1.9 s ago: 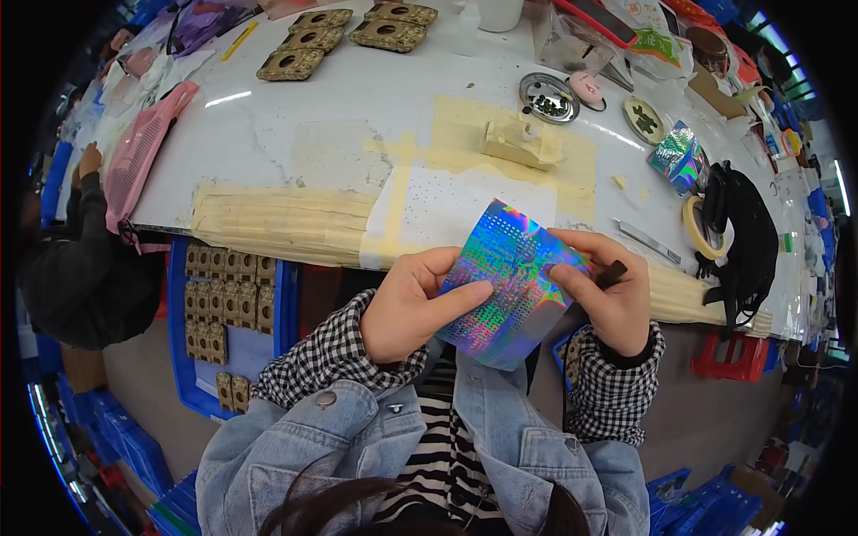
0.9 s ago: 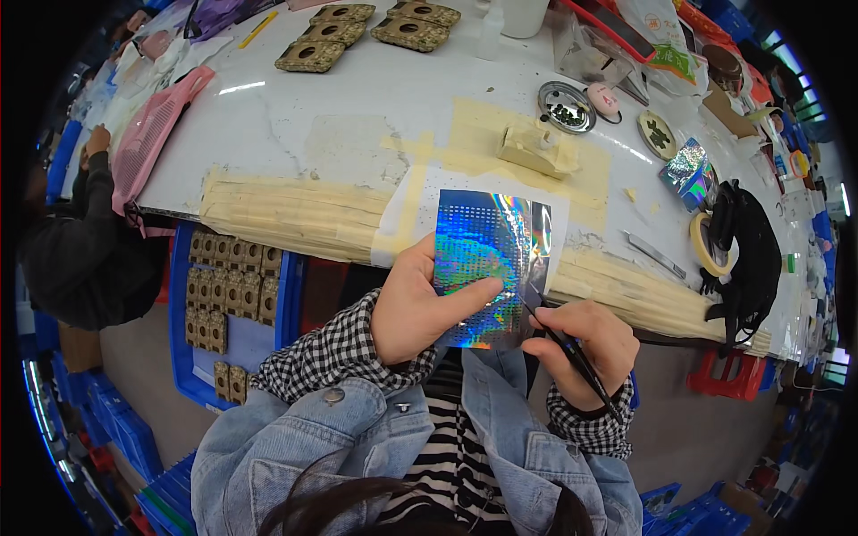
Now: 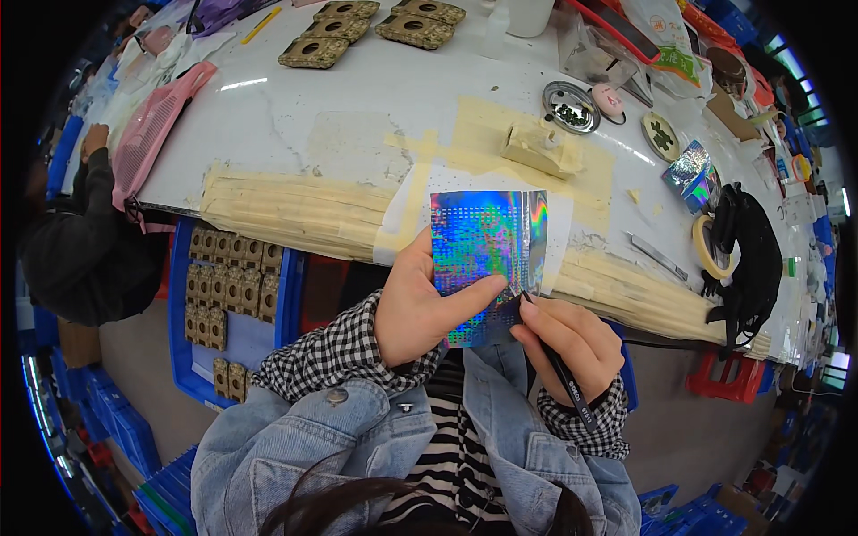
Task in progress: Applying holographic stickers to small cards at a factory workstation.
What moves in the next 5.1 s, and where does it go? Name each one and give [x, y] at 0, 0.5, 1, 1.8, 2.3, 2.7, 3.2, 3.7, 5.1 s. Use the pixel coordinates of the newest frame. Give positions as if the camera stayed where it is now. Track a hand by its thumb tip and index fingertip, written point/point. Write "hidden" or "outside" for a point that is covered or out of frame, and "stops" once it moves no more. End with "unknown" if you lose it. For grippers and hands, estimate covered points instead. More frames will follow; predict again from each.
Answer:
holographic pouch with rows of tiny stickers: [488, 268] [486, 267] [484, 266] [484, 266] [481, 265] [482, 264] [486, 263] [435, 231] [455, 241]
black tweezers: [558, 363] [555, 363] [553, 361] [551, 359] [536, 364] [538, 362] [543, 362] [574, 296] [584, 318]
left hand: [499, 283]/[492, 237] [500, 283]/[493, 234] [498, 283]/[489, 229] [497, 283]/[489, 229] [498, 275]/[490, 228] [499, 272]/[490, 228] [498, 269]/[490, 225] [443, 235]/[430, 198] [463, 250]/[453, 204]

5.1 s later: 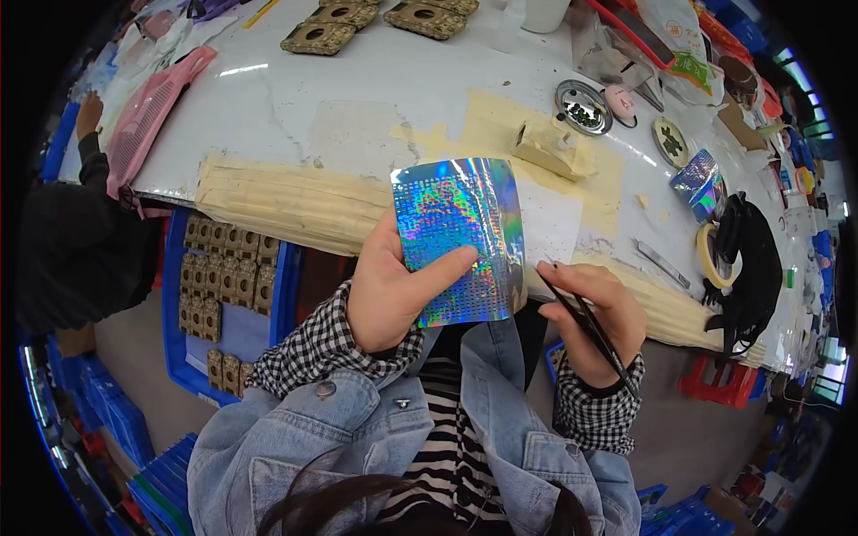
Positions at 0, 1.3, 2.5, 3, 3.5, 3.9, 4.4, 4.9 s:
black tweezers: [591, 327] [553, 341] [536, 356] [538, 356] [550, 354] [590, 297] [594, 286] [621, 298]
left hand: [471, 252]/[462, 203] [488, 275]/[474, 215] [489, 272]/[476, 217] [492, 272]/[477, 212] [493, 268]/[479, 214] [466, 243]/[456, 200] [463, 244]/[451, 198] [472, 254]/[462, 206]
right hand: [537, 310]/[559, 274] [511, 306]/[523, 279] [505, 319]/[507, 289] [505, 320]/[507, 290] [513, 317]/[519, 292] [563, 260]/[574, 238] [568, 251]/[575, 234] [584, 263]/[600, 241]

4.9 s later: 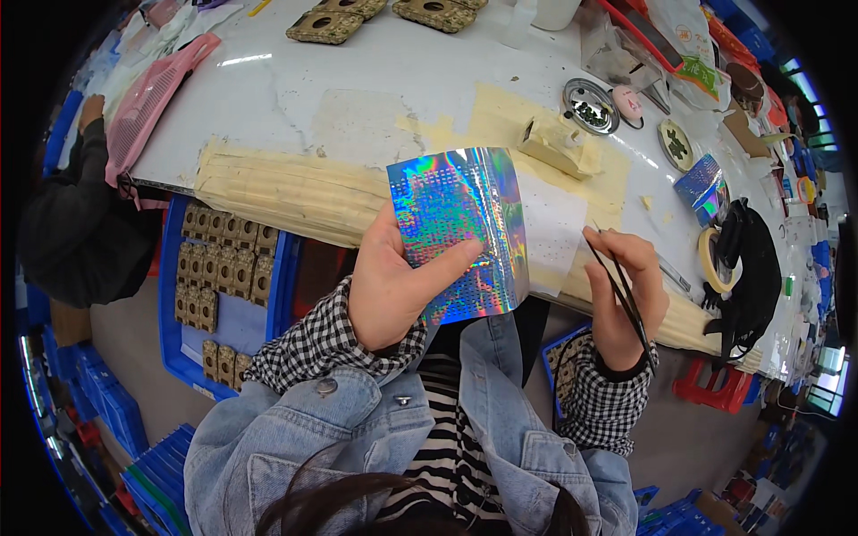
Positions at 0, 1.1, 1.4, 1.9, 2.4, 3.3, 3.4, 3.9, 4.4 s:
holographic pouch with rows of tiny stickers: [461, 236] [471, 250] [471, 251] [467, 251] [468, 251] [469, 252] [469, 252] [466, 245] [452, 231]
black tweezers: [623, 297] [562, 336] [561, 337] [547, 348] [542, 348] [532, 354] [532, 354] [571, 337] [604, 279]
left hand: [476, 249]/[466, 200] [490, 263]/[481, 204] stops
right hand: [588, 262]/[604, 240] [509, 303]/[529, 270] [510, 303]/[528, 270] [504, 303]/[521, 273] [502, 301]/[519, 272] [497, 307]/[508, 282] [497, 307]/[508, 282] [535, 297]/[548, 275] [577, 247]/[587, 226]

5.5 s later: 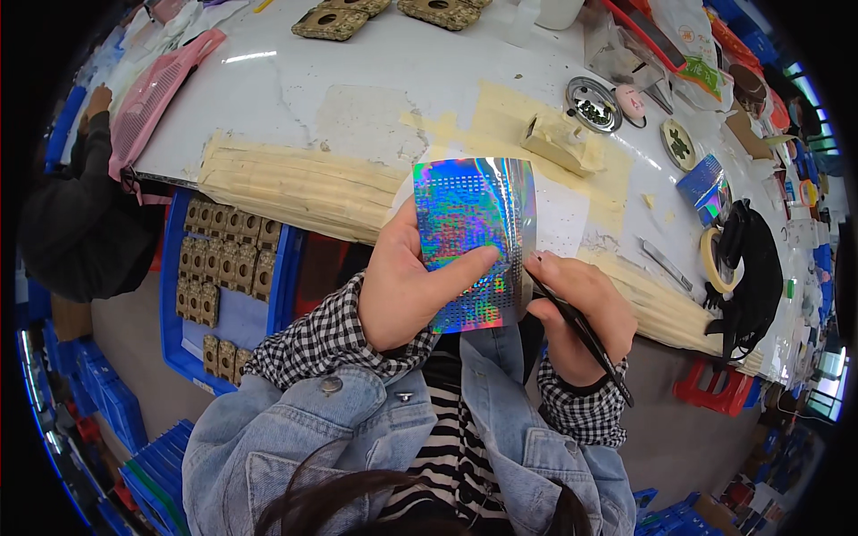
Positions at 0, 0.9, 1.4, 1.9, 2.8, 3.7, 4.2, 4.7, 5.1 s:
holographic pouch with rows of tiny stickers: [476, 244] [493, 240] [491, 241] [495, 247] [490, 243] [488, 241] [489, 242] [483, 234] [471, 224]
black tweezers: [581, 330] [583, 325] [578, 327] [561, 343] [557, 339] [557, 342] [557, 344] [603, 327] [614, 274]
left hand: [491, 255]/[481, 201] [516, 254]/[505, 193] [517, 254]/[501, 188] [521, 246]/[515, 199] [517, 246]/[508, 196] [512, 244]/[502, 189] [513, 248]/[500, 188] [500, 238]/[491, 186] [483, 224]/[475, 177]
right hand: [521, 307]/[542, 266] [529, 296]/[553, 261] [526, 293]/[549, 257] [521, 294]/[536, 268] [514, 296]/[524, 271] unknown

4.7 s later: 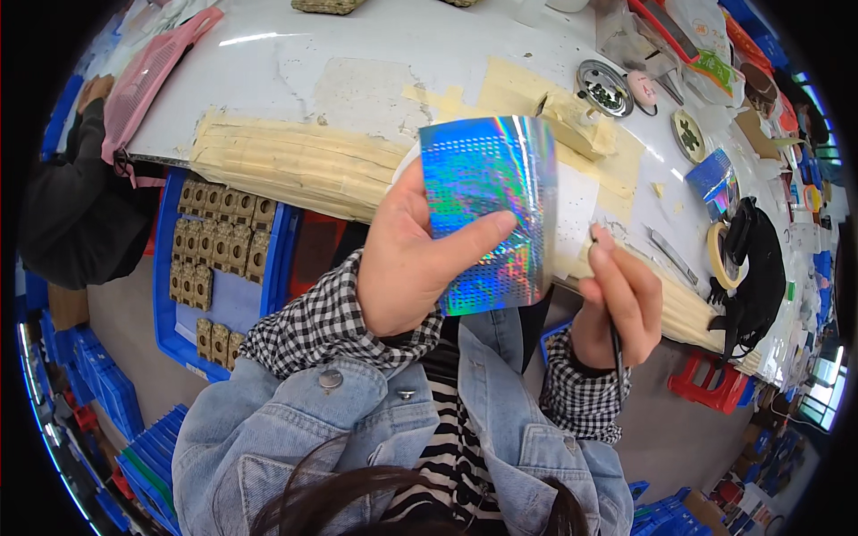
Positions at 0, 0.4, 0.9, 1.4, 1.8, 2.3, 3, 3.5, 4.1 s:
holographic pouch with rows of tiny stickers: [491, 214] [477, 203] [471, 196] [481, 206] [492, 218] stops
black tweezers: [613, 319] [623, 263] [621, 260] [645, 285] [592, 314] [590, 311] [588, 313] [573, 323] [571, 323]
left hand: [509, 220]/[500, 164] [491, 204]/[483, 154] [483, 198]/[473, 148] [493, 207]/[482, 154] [509, 226]/[496, 165] [515, 232]/[503, 167] stops
right hand: [570, 277]/[591, 250] [592, 226]/[603, 205] [586, 225]/[602, 206] [602, 242]/[621, 216] [529, 285]/[556, 240] [532, 278]/[554, 239] [531, 276]/[550, 239] [522, 278]/[537, 246] [523, 277]/[538, 244]

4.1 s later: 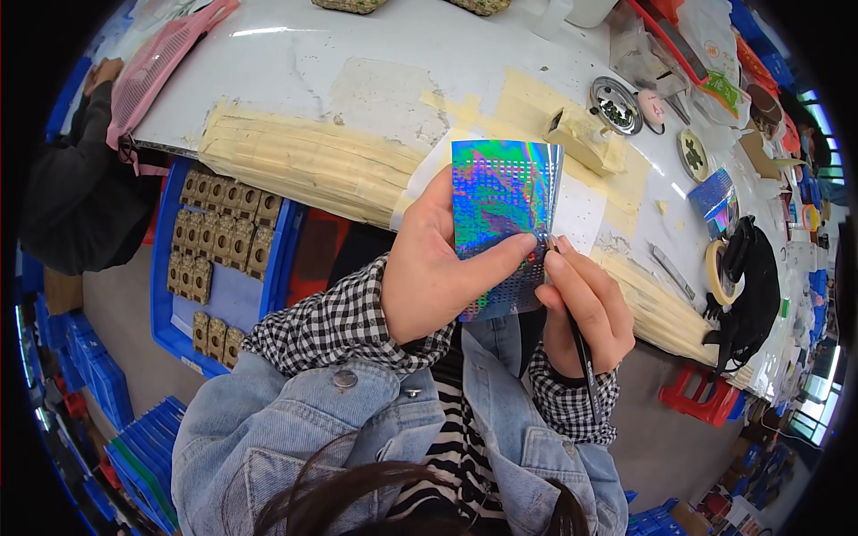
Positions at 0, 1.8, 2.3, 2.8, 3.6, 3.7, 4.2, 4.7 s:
holographic pouch with rows of tiny stickers: [505, 229] [508, 230] [506, 229] [506, 232] [492, 212] [488, 209] [488, 209] [515, 234]
black tweezers: [576, 332] [574, 336] [577, 334] [591, 327] [614, 290] [607, 291] [616, 299] [591, 338]
left hand: [528, 245]/[516, 176] [528, 240]/[520, 180] [526, 239]/[517, 176] [527, 243]/[518, 180] [503, 220]/[495, 166] [501, 217]/[490, 165] [500, 216]/[492, 162] [526, 245]/[524, 186]
right hand: [531, 286]/[550, 256] [526, 292]/[543, 260] [530, 293]/[545, 260] [542, 293]/[557, 258] [586, 254]/[601, 233] [582, 254]/[595, 233] [589, 261]/[606, 242] [538, 300]/[569, 269]

